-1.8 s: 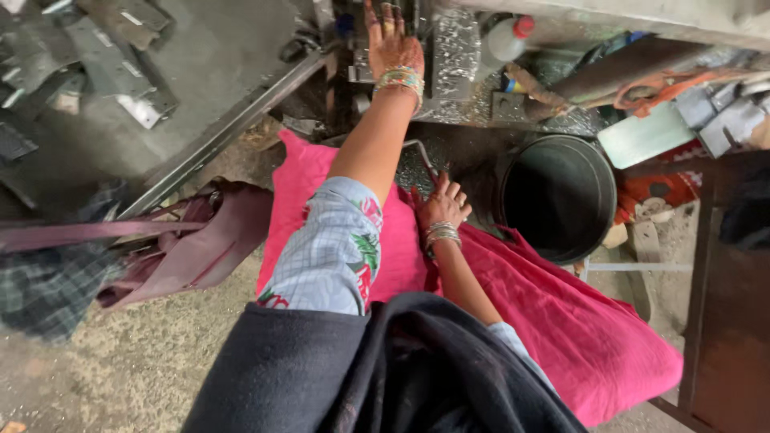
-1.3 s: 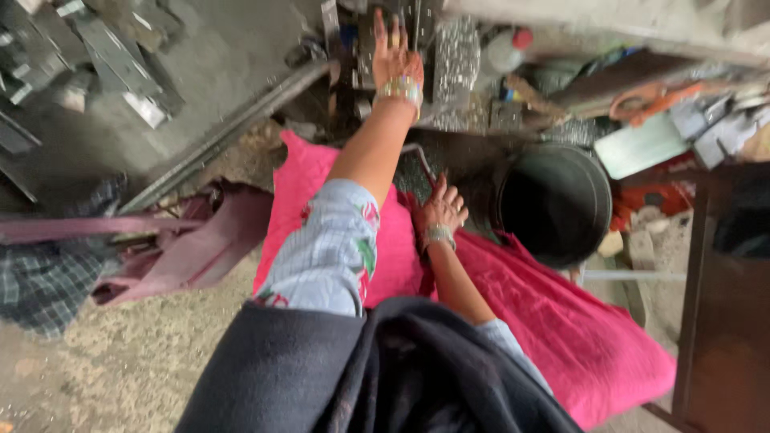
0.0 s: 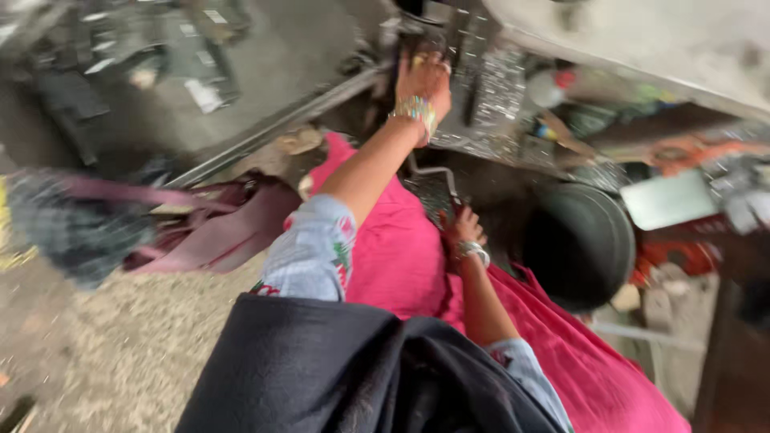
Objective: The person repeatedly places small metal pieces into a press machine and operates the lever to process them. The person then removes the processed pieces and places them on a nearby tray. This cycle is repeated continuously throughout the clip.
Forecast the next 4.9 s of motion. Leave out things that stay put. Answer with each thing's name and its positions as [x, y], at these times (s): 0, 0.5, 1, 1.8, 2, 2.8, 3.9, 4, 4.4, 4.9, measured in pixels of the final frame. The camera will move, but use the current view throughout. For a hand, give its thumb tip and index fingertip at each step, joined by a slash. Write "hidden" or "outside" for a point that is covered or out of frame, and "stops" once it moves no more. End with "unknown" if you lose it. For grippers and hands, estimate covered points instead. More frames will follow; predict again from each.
bent metal press lever: [448, 171] [451, 145] [453, 140] [454, 147] [452, 147] [453, 151] [453, 162] [458, 156] [451, 153] [451, 147]
bunch of steel hinges: hidden [225, 26] outside outside outside [260, 69] [449, 83] [455, 71] [456, 62] [463, 48]
left hand: [438, 83]/[443, 65] [258, 80]/[235, 54] outside outside [237, 22]/[227, 12] [252, 89]/[249, 69] [445, 130]/[441, 128] [451, 116]/[446, 111] [448, 112]/[442, 109] [445, 74]/[461, 67]
right hand: [437, 213]/[464, 207] [471, 183]/[485, 174] [474, 180]/[482, 164] [471, 187]/[481, 176] [470, 184]/[481, 175] [467, 199]/[476, 180] [472, 200]/[477, 191] [475, 201]/[479, 193] [474, 204]/[480, 200] [469, 217]/[477, 208]

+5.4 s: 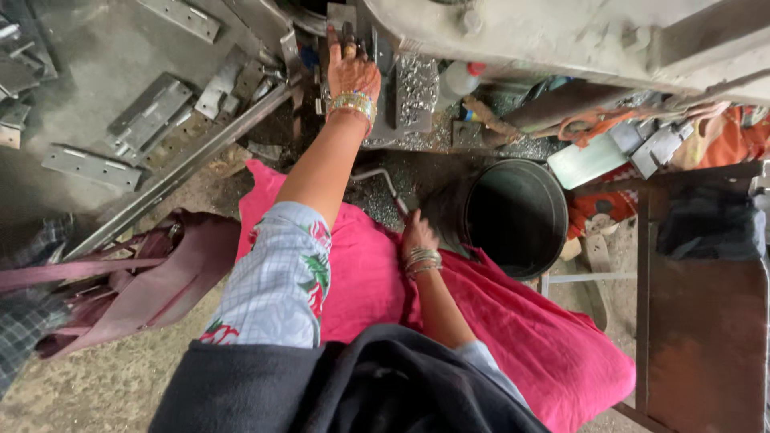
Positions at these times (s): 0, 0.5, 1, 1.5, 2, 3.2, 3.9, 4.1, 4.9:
bent metal press lever: [384, 172] [382, 167] [387, 177] [384, 169] [382, 178] [390, 172] [386, 172] [397, 189] [384, 174]
bunch of steel hinges: [359, 42] [371, 112] [370, 85] [372, 92] [370, 80] hidden hidden hidden hidden
steel hinge: [224, 82] [224, 82] [224, 82] [224, 82] [224, 82] [224, 82] [313, 112] [372, 113] [368, 92]
left hand: [372, 69]/[365, 73] [371, 158]/[367, 137] [395, 102]/[388, 106] [371, 128]/[367, 127] [377, 110]/[374, 108] [327, 94]/[329, 79] [298, 122]/[313, 114] [393, 147]/[381, 140] [372, 119]/[366, 121]

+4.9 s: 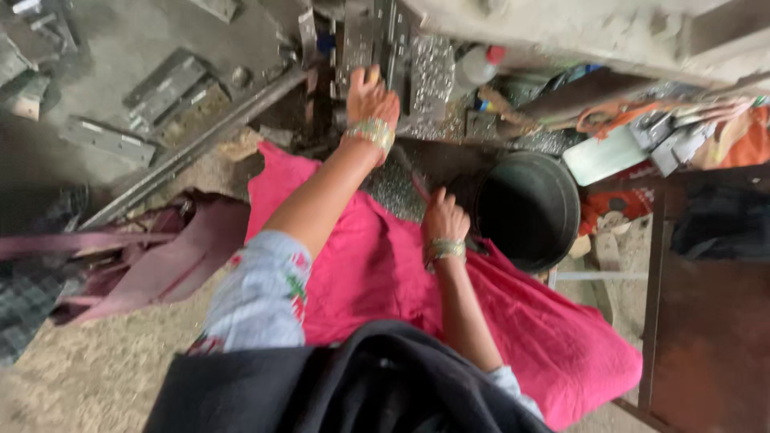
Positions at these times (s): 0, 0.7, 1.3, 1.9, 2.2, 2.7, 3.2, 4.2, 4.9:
steel hinge: [387, 60] [385, 37] [378, 28] hidden hidden hidden hidden hidden hidden
left hand: [390, 90]/[383, 92] [391, 69]/[385, 71] [392, 84]/[379, 73] [415, 80]/[411, 81] [383, 125]/[381, 121] [382, 111]/[378, 111] [384, 98]/[377, 100] [365, 48]/[356, 43] [163, 88]/[164, 72]

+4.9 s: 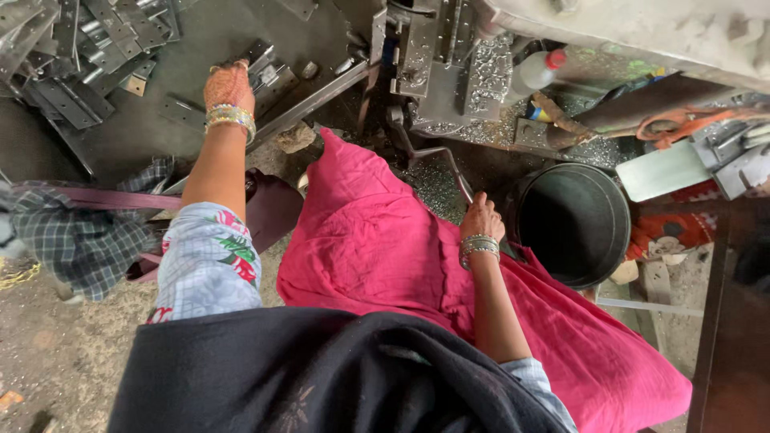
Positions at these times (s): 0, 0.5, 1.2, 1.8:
stack of steel hinges: [255, 67] [271, 66] [264, 35] [449, 85]
left hand: [238, 77]/[242, 64] [275, 88]/[255, 77] [246, 50]/[244, 45] [437, 126]/[437, 119]

